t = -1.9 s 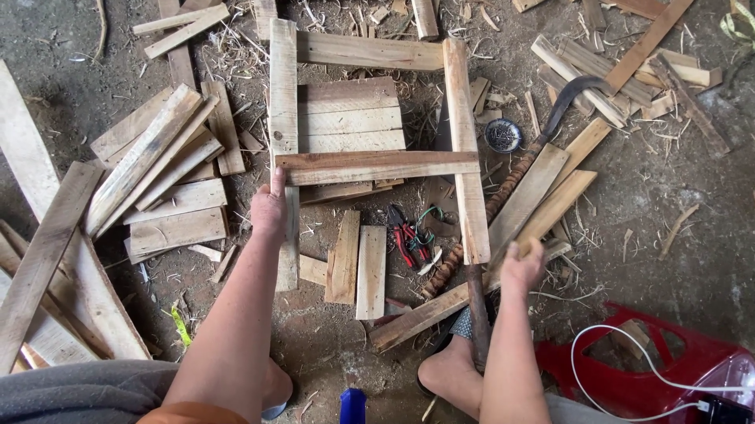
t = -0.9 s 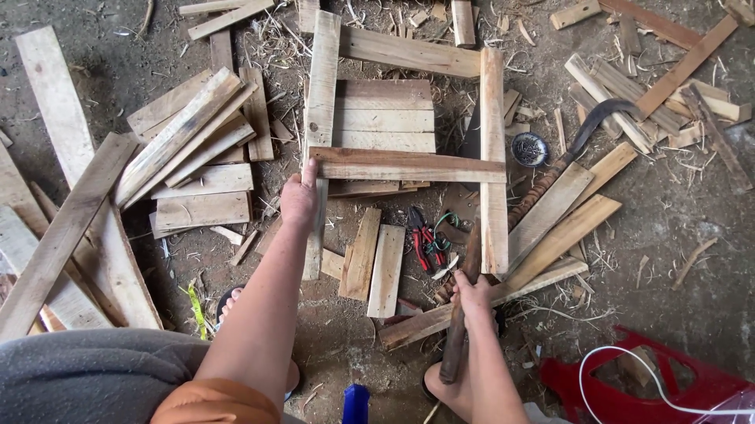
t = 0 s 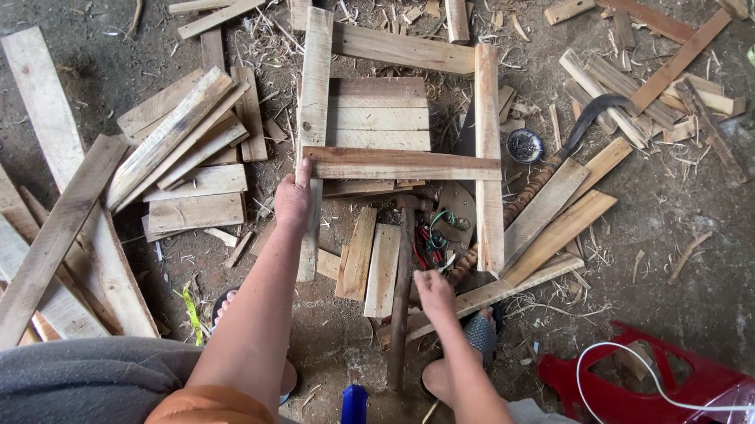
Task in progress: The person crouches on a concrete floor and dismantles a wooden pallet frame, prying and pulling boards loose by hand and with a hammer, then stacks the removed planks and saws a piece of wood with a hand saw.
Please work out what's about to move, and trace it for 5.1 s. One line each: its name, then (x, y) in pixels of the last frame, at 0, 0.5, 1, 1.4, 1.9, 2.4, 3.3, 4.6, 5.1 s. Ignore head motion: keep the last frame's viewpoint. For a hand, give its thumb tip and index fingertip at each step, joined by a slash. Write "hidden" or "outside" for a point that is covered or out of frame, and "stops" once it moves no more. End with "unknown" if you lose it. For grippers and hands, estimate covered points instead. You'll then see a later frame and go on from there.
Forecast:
pair of short wooden planks: (552, 223) (552, 223) (552, 223) (550, 218) (550, 208) (543, 209) (543, 213) (531, 249) (515, 247)
right hand: (412, 271)/(417, 279) (510, 261)/(530, 263) (496, 256)/(513, 259) (498, 251)/(510, 256) (502, 242)/(513, 247) (496, 244)/(527, 248) (504, 243)/(530, 244) (526, 286)/(519, 283) (507, 289)/(500, 286)

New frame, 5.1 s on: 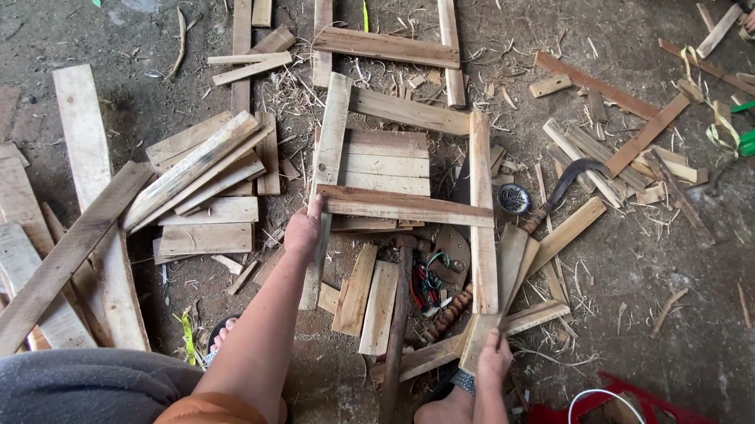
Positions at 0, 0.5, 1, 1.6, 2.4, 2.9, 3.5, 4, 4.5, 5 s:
pair of short wooden planks: (501, 292) (460, 273) (471, 281) (471, 271) (460, 266) stops
left hand: (316, 196)/(320, 219) (316, 198)/(316, 227) (320, 200)/(312, 225) (323, 199)/(315, 221) (312, 196)/(313, 225) (322, 205)/(314, 217) (316, 198)/(311, 225) (318, 203)/(313, 231) (306, 208)/(302, 233) (304, 212)/(306, 234)
right hand: (494, 332)/(488, 330) (477, 316)/(468, 318) (502, 300)/(492, 306) (471, 284)/(488, 275) (469, 280)/(484, 271) (468, 280)/(483, 271) (467, 284)/(482, 275) (468, 280)/(484, 273) (510, 279)/(501, 281) (501, 289)/(489, 291)

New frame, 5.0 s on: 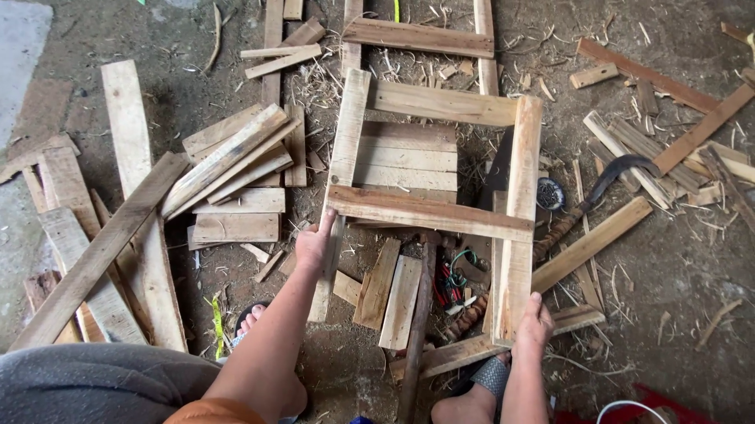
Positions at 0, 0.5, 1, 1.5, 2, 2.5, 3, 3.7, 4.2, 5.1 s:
wooden pallet frame: (431, 213) (428, 215) (427, 218) (426, 216) (427, 214) (427, 216) (423, 216) (418, 214) (415, 214) (405, 228)
left hand: (331, 211)/(334, 233) (329, 214)/(334, 234) (328, 216)/(335, 233) (328, 215)/(334, 231) (328, 211)/(338, 234) (334, 209)/(339, 237) (346, 213)/(346, 236) (337, 217)/(339, 244) (337, 213)/(340, 239) (325, 223)/(324, 244)
right hand: (538, 298)/(525, 299) (536, 297)/(522, 300) (535, 297)/(521, 299) (531, 295)/(521, 296) (535, 293)/(524, 296) (529, 296)/(519, 299) (510, 295)/(509, 300) (523, 279)/(524, 282) (550, 243)/(552, 240) (550, 229)/(547, 228)

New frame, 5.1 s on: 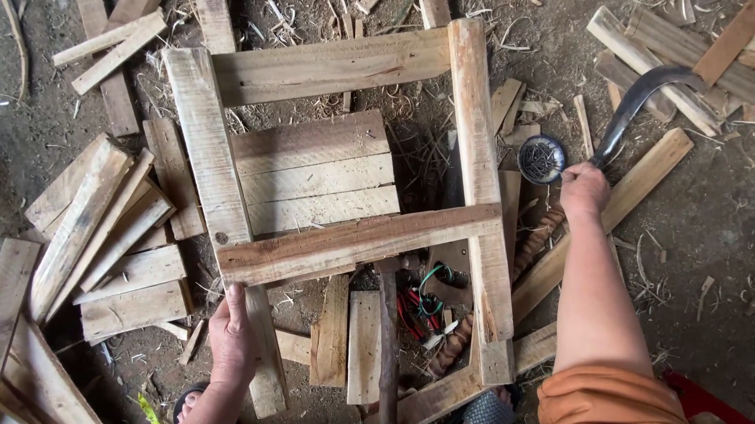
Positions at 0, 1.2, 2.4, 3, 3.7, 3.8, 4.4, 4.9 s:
wooden pallet frame: (360, 243) (364, 237) (359, 250) (356, 251) (359, 248) (360, 247) (372, 222) (359, 230)
small metal nail: hidden hidden hidden hidden (553, 164) (549, 174) (459, 224) (313, 243)
left hand: (233, 290)/(254, 295) (245, 277)/(267, 288) (235, 297)/(257, 303) (232, 298)/(255, 310) (236, 298)/(260, 304) (238, 297)/(261, 300) (264, 262)/(280, 276) (271, 251)/(253, 239)
right hand: (566, 179)/(563, 177) (563, 196)/(564, 200) (572, 158)/(570, 154) (550, 156)/(550, 149) (567, 164)/(561, 159) (564, 174)/(557, 168) (463, 229)/(454, 208) (309, 245)/(298, 232)

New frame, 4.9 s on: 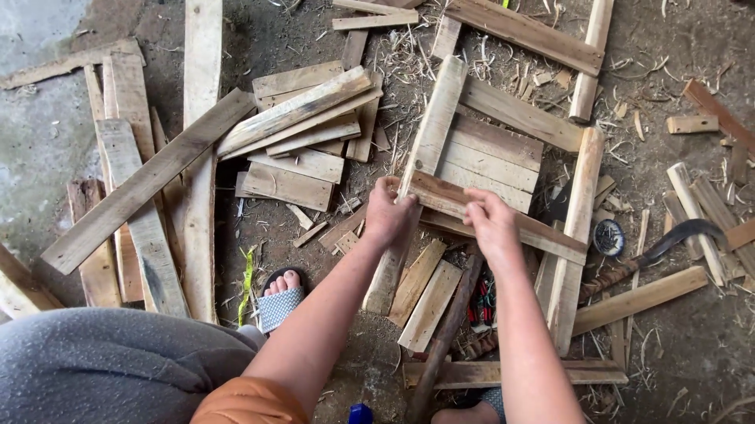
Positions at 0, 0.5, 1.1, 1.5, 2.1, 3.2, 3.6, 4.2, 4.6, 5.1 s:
claw hammer with wooden handle: (452, 324) (452, 324) (452, 324) (452, 324) (452, 324) (493, 347) (496, 313) (457, 250) (458, 249) (463, 252)
small metal nail: (472, 204) (428, 177) (429, 177) (430, 173) (431, 180) (426, 184) (428, 178) (427, 178) (427, 177) hidden
left hand: (419, 199)/(404, 186) (426, 195)/(427, 161) (426, 198)/(427, 177) (427, 188)/(429, 178) (431, 187)/(427, 185) (432, 189)/(428, 188) (433, 183)/(430, 185) (430, 187)/(425, 186) (430, 186)/(426, 184) (425, 183)/(414, 180)
right hand: (470, 203)/(464, 192) (435, 179)/(432, 178) (436, 181)/(434, 178) (438, 180)/(433, 169) (445, 189)/(447, 158) (483, 320)/(493, 310) (487, 288)/(492, 276) (442, 223)/(460, 200) (443, 220)/(463, 197) (446, 220)/(465, 196)

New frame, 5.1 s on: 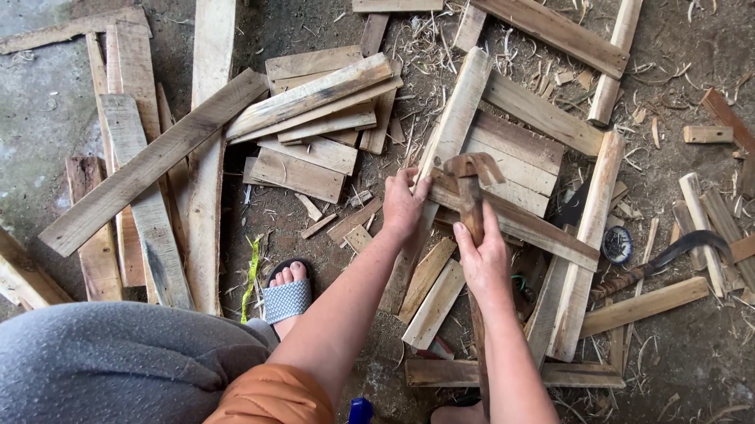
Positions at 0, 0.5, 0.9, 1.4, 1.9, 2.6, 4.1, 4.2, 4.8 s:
wooden pallet frame: (512, 219) (512, 220) (506, 216) (517, 228) (524, 231) (520, 237) (516, 234) (516, 230) (511, 228)
claw hammer with wooden handle: (477, 259) (472, 268) (462, 264) (483, 309) (501, 308) (483, 276) (491, 281) (493, 272) (602, 248)
left hand: (432, 181)/(420, 175) (430, 180)/(422, 177) (424, 182)/(418, 176) (442, 199)/(431, 177) (449, 199)/(448, 173) (449, 199)/(447, 177) (445, 194)/(442, 174) stops
right hand: (458, 223)/(477, 198) (456, 225)/(474, 206) (448, 225)/(466, 203) (474, 279)/(495, 262) (488, 280)/(509, 263) (467, 236)/(483, 221) (478, 238)/(486, 234) (479, 233)/(486, 231) (571, 237)/(584, 221)

